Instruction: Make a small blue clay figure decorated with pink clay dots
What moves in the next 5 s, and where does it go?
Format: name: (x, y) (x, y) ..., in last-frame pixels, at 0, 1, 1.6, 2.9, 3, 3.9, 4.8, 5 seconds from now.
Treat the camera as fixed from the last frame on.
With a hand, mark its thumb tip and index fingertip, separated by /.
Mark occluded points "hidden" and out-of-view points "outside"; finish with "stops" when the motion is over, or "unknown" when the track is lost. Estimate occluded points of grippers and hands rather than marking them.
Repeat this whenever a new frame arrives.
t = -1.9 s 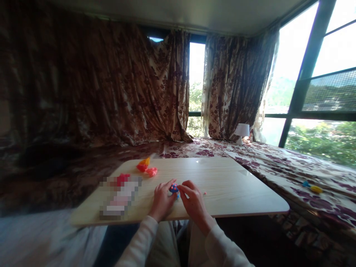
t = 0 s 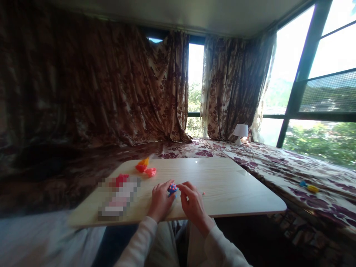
right hand: (184, 192)/(174, 187) (206, 185)/(201, 183) (176, 187)/(174, 195) (206, 192)/(204, 194) (203, 190)/(201, 193) (178, 187)/(176, 188) stops

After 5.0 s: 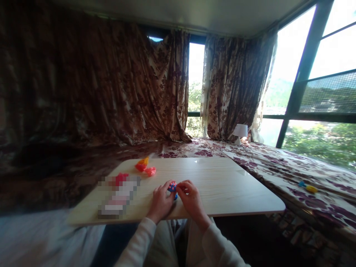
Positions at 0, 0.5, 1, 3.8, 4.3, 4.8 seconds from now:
right hand: (178, 187)/(176, 189) (182, 189)/(173, 187) (183, 190)/(174, 186) (183, 190)/(173, 185) (183, 191)/(173, 185) (186, 188)/(178, 181)

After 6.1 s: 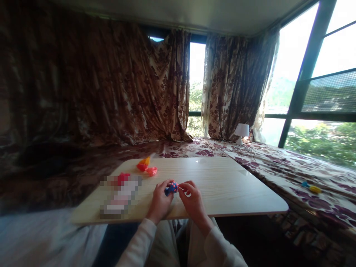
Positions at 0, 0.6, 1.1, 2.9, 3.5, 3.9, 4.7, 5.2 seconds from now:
left hand: (172, 191)/(173, 181) (173, 192)/(175, 182) (174, 191)/(176, 183) (169, 192)/(166, 177) (164, 193)/(167, 185) (173, 194)/(180, 189) (171, 195)/(176, 195) (174, 194)/(179, 195)
right hand: (180, 189)/(177, 188) (181, 190)/(179, 192) (183, 189)/(180, 193) (183, 186)/(181, 189) (180, 188)/(179, 192) (177, 193)/(176, 195) (176, 193)/(174, 197) (176, 192)/(177, 199)

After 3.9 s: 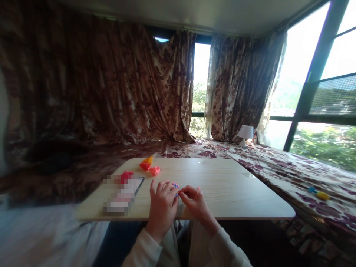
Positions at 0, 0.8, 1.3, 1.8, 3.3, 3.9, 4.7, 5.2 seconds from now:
left hand: (176, 195)/(183, 190) (174, 196)/(179, 196) (177, 195)/(182, 196) (167, 192)/(169, 195) (166, 193)/(170, 191) (165, 189)/(166, 198) (174, 192)/(175, 195) (165, 190)/(168, 185)
right hand: (180, 194)/(179, 196) (179, 194)/(177, 198) (179, 193)/(180, 200) (187, 188)/(186, 201) (185, 190)/(182, 189) (184, 193)/(180, 199) (177, 196)/(172, 196) (180, 187)/(177, 190)

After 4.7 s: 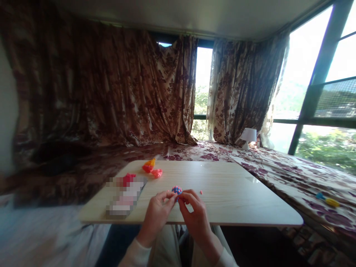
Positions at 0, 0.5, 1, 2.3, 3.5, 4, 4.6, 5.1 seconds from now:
blue clay mushroom figure with pink dots: (177, 191) (177, 191) (176, 194) (176, 194) (176, 193) (171, 188) (175, 189) (177, 188)
left hand: (177, 195)/(178, 198) (167, 193)/(171, 188) (172, 197)/(177, 182) (176, 198)/(179, 186) (176, 195)/(177, 186) (172, 190)/(169, 175) (176, 192)/(173, 176) (170, 192)/(171, 182)
right hand: (180, 199)/(175, 199) (183, 191)/(180, 193) (180, 188)/(178, 192) (181, 190)/(180, 194) (185, 197)/(175, 190) (188, 199)/(181, 199) (181, 204)/(177, 209) (186, 192)/(183, 197)

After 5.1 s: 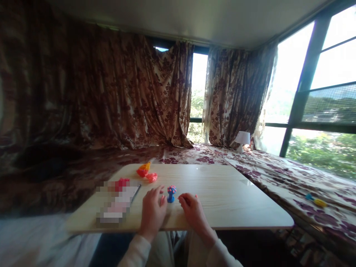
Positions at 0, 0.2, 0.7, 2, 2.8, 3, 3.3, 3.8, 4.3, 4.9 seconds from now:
left hand: (165, 195)/(167, 186) (173, 201)/(175, 203) (176, 202)/(177, 203) (172, 195)/(170, 179) (173, 197)/(171, 184) (174, 196)/(171, 184) (175, 196)/(172, 186) (175, 199)/(174, 189) stops

